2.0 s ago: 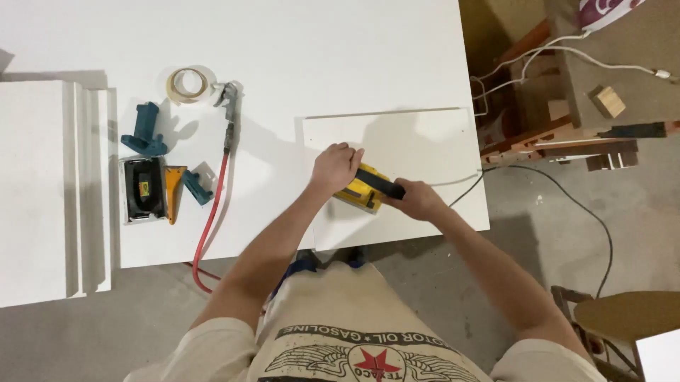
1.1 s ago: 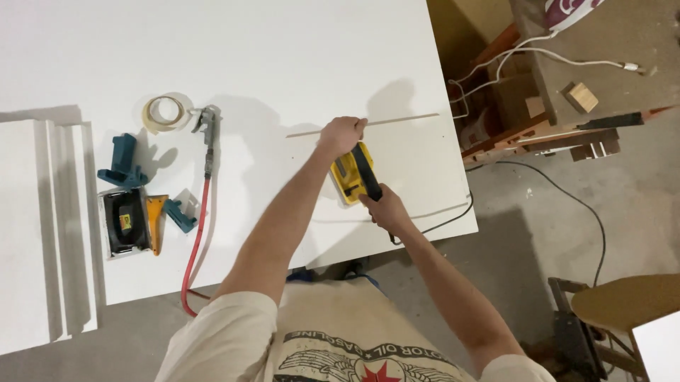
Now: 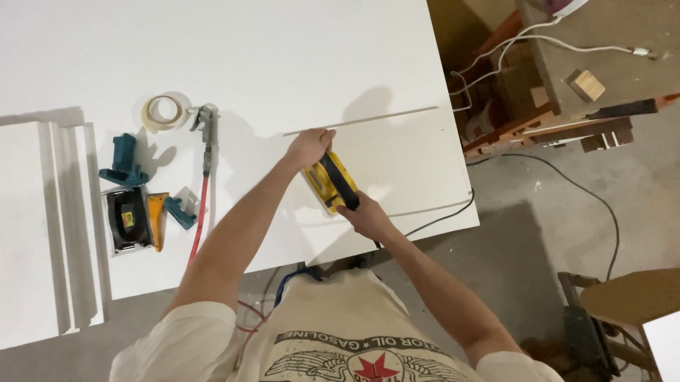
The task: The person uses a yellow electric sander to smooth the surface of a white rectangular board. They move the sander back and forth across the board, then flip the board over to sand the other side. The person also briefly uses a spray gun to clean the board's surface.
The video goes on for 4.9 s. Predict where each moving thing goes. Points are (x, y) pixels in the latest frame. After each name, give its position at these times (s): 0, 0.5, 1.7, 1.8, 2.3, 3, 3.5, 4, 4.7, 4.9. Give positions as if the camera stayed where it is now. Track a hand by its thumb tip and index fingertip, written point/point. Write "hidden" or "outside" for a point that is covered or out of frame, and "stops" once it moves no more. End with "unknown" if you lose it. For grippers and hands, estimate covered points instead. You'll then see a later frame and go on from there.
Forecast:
yellow electric sander: (330, 180) (317, 170) (321, 162) (336, 168) (430, 147) (450, 133) (457, 141) (464, 143) (470, 158) (455, 158)
left hand: (332, 132)/(330, 153) (318, 116)/(317, 138) (324, 110)/(321, 132) (343, 117)/(338, 138) (448, 98)/(438, 119) (464, 89)/(451, 109) (471, 97)/(458, 117) (480, 98)/(468, 118) (482, 112)/(468, 134) (461, 111)/(451, 133)
right hand: (336, 208)/(349, 211) (320, 196)/(332, 196) (322, 189)/(335, 191) (337, 197)/(348, 199) (432, 169)/(438, 174) (446, 155)/(451, 164) (460, 159)/(460, 171) (472, 158)/(467, 173) (479, 176)/(475, 185) (465, 174)/(464, 181)

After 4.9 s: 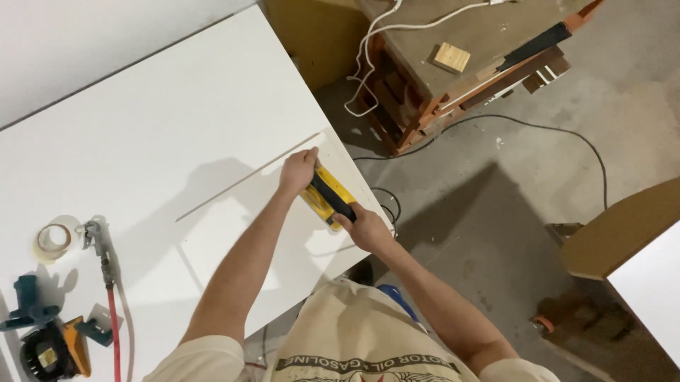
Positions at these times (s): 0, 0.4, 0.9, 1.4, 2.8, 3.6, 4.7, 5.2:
yellow electric sander: (327, 195) (318, 165) (290, 215) (299, 150) (352, 206) (353, 207) (375, 244) (375, 245)
left hand: (316, 147)/(321, 168) (292, 125)/(300, 139) (289, 236)/(267, 207) (301, 155)/(280, 136) (360, 224)/(333, 197) (361, 225)/(334, 200) (384, 265)/(355, 237) (385, 267)/(356, 239)
right hand: (333, 214)/(346, 214) (332, 172)/(346, 167) (307, 218)/(312, 199) (324, 126)/(326, 111) (379, 189)/(382, 180) (378, 194)/(382, 176) (397, 229)/(404, 214) (399, 233)/(404, 215)

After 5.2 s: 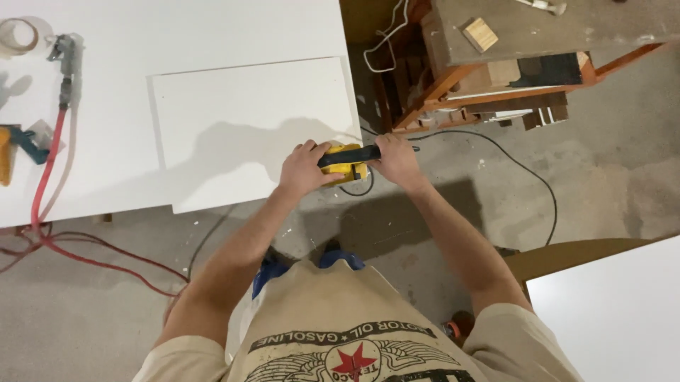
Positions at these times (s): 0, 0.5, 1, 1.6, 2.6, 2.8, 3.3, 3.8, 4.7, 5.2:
yellow electric sander: (343, 162) (274, 172) (190, 184) (274, 170) (233, 171) (196, 168) (258, 131) (314, 104) (184, 69) (290, 59)
left hand: (346, 177)/(328, 146) (273, 188)/(258, 155) (188, 202)/(172, 166) (274, 187)/(260, 154) (231, 189)/(212, 157) (194, 185)/(175, 152) (259, 146)/(245, 112) (319, 114)/(304, 85) (181, 80)/(162, 48) (287, 71)/(271, 40)
right hand: (368, 164)/(379, 148) (304, 174)/(316, 159) (220, 188)/(234, 170) (300, 172)/(315, 158) (262, 172)/(273, 152) (224, 169)/(236, 151) (284, 135)/(300, 121) (344, 107)/(352, 90) (214, 70)/(225, 53) (316, 58)/(326, 44)

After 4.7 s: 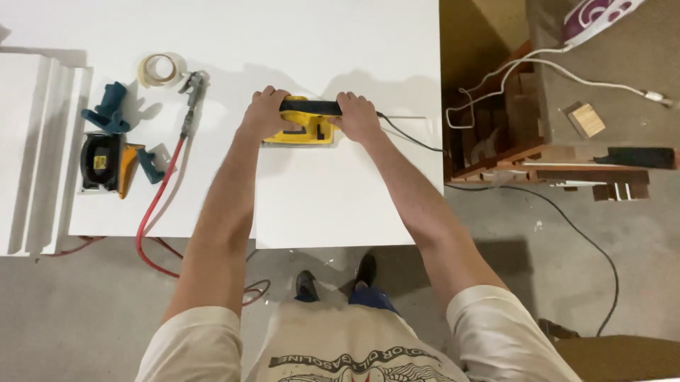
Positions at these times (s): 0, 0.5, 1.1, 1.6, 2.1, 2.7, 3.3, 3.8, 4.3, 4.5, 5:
yellow electric sander: (303, 119) (399, 119) (392, 121) (296, 134) (364, 153) (374, 187) (345, 192) (363, 186) (364, 164) (373, 176) (301, 203)
left hand: (299, 130)/(288, 99) (395, 131)/(384, 100) (388, 131)/(381, 101) (292, 145)/(279, 114) (360, 167)/(346, 137) (370, 201)/(355, 167) (341, 208)/(326, 174) (359, 200)/(345, 167) (363, 177)/(349, 144) (373, 190)/(360, 157) (297, 220)/(279, 187)
right hand: (328, 122)/(341, 107) (423, 121)/(435, 110) (420, 125)/(430, 112) (323, 136)/(332, 119) (387, 157)/(400, 141) (393, 192)/(411, 181) (365, 197)/(380, 181) (383, 191)/(399, 176) (385, 168)/(402, 153) (396, 181)/(412, 168) (321, 206)/(337, 190)

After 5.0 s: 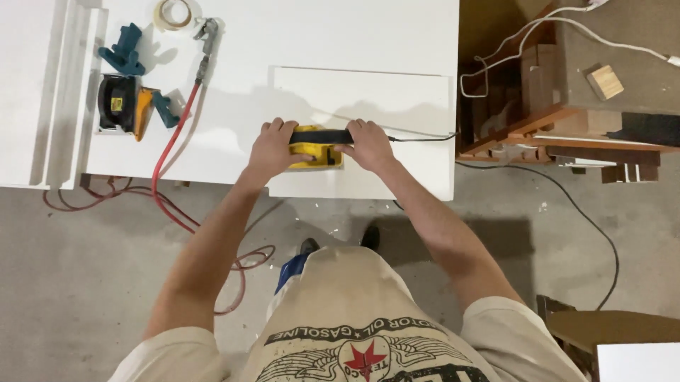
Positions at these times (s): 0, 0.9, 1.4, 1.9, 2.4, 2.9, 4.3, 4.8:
yellow electric sander: (316, 145) (339, 172) (321, 169) (312, 168) (330, 178) (309, 91) (422, 95) (443, 66)
left hand: (312, 161)/(295, 128) (329, 187)/(323, 152) (315, 183)/(305, 150) (303, 182)/(296, 147) (327, 198)/(314, 161) (304, 101)/(296, 64) (421, 106)/(407, 76) (450, 75)/(431, 43)
right hand: (334, 150)/(351, 136) (360, 186)/(375, 176) (339, 181)/(356, 171) (329, 181)/(347, 171) (349, 191)/(365, 178) (328, 100)/(344, 91) (444, 100)/(450, 89) (462, 68)/(472, 58)

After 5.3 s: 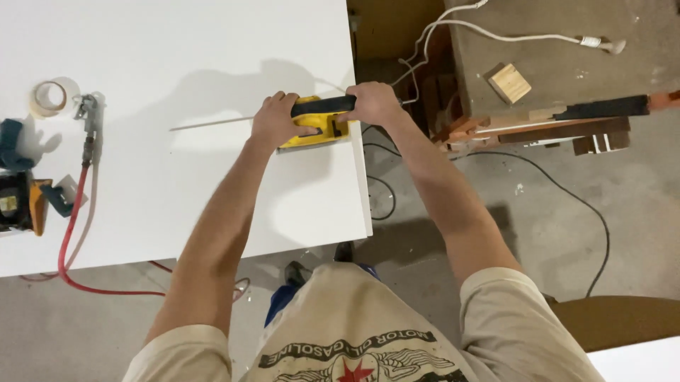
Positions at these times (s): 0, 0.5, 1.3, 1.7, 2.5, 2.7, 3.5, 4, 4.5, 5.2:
yellow electric sander: (316, 120) (338, 197) (266, 239) (314, 230) (418, 237) (421, 236) (416, 233) (416, 186) (414, 142) (410, 176)
white rectangular board: (268, 181) (268, 181) (268, 181) (268, 181) (268, 181) (261, 180) (287, 179) (293, 177) stops
left hand: (320, 133)/(296, 102) (334, 219)/(317, 183) (260, 260)/(243, 222) (290, 215)/(286, 188) (224, 194)/(207, 188) (183, 195)/(167, 198) (259, 186)/(236, 162) (295, 207)/(270, 166) stops
right hand: (337, 120)/(350, 106) (358, 202)/(370, 183) (263, 266)/(250, 221) (319, 247)/(316, 207) (417, 246)/(451, 216) (421, 247)/(460, 219) (421, 246)/(447, 214) (418, 191)/(437, 161) (412, 143)/(435, 115) (406, 178)/(428, 153)

